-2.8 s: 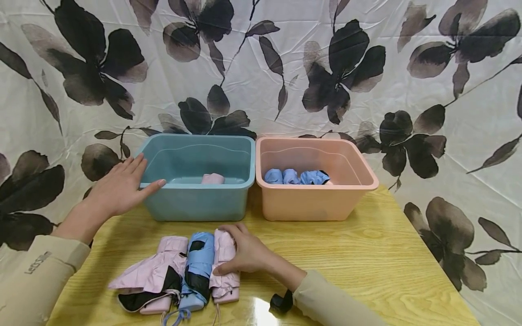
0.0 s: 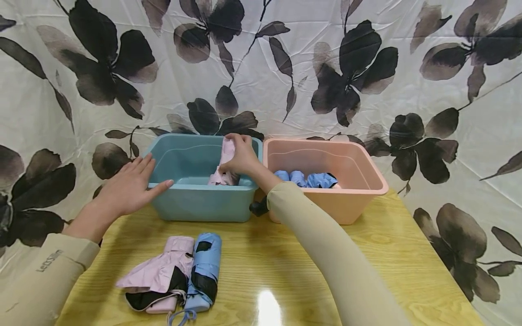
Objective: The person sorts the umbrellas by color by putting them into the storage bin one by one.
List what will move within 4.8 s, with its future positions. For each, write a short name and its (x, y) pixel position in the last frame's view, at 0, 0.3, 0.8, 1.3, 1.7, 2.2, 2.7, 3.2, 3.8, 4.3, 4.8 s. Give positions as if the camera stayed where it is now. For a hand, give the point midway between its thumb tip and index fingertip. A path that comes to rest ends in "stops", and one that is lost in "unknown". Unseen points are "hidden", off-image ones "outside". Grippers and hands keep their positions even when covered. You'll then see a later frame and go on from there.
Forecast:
rolled pink umbrella: (226, 163) (223, 167) (224, 173) (225, 181) (233, 182) (240, 180) stops
right hand: (216, 152) (213, 163) (215, 177) (209, 170) (212, 169) (209, 157) (219, 162) (219, 204) (195, 247) (188, 251) (194, 249)

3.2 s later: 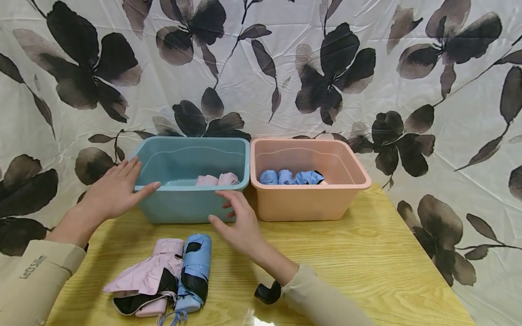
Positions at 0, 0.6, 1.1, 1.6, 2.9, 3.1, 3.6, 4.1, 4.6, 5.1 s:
rolled blue umbrella with black patches: (194, 272) (193, 272) (192, 272) (195, 272) (242, 209) (260, 192) (311, 159) (332, 152) (328, 166) (323, 176)
right hand: (206, 204) (183, 249) (176, 253) (182, 251) (237, 195) (257, 179) (309, 148) (324, 138) (314, 159) (314, 175)

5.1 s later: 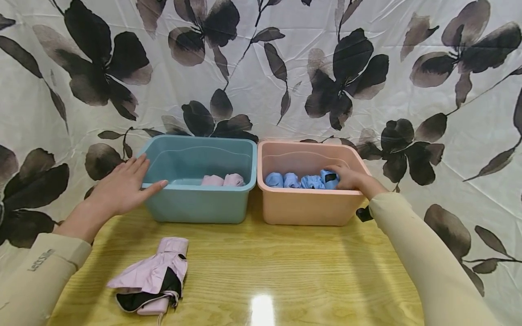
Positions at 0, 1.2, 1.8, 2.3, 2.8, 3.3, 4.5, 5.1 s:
loose pink umbrella with black lining: (156, 276) (156, 276) (156, 276) (156, 276) (156, 276) (161, 275) (168, 267) (166, 232)
right hand: (321, 179) (330, 160) (343, 167) unknown

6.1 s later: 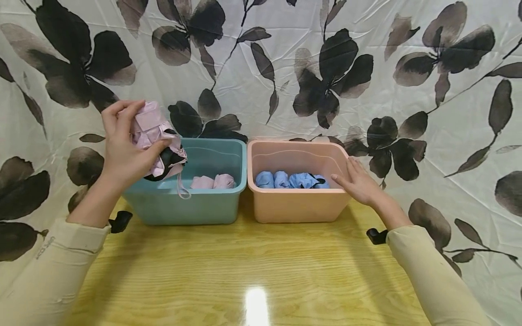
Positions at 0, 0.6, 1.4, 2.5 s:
loose pink umbrella with black lining: (157, 141) (176, 161) (178, 178) (178, 183)
left hand: (152, 125) (177, 146) (180, 171) (176, 181)

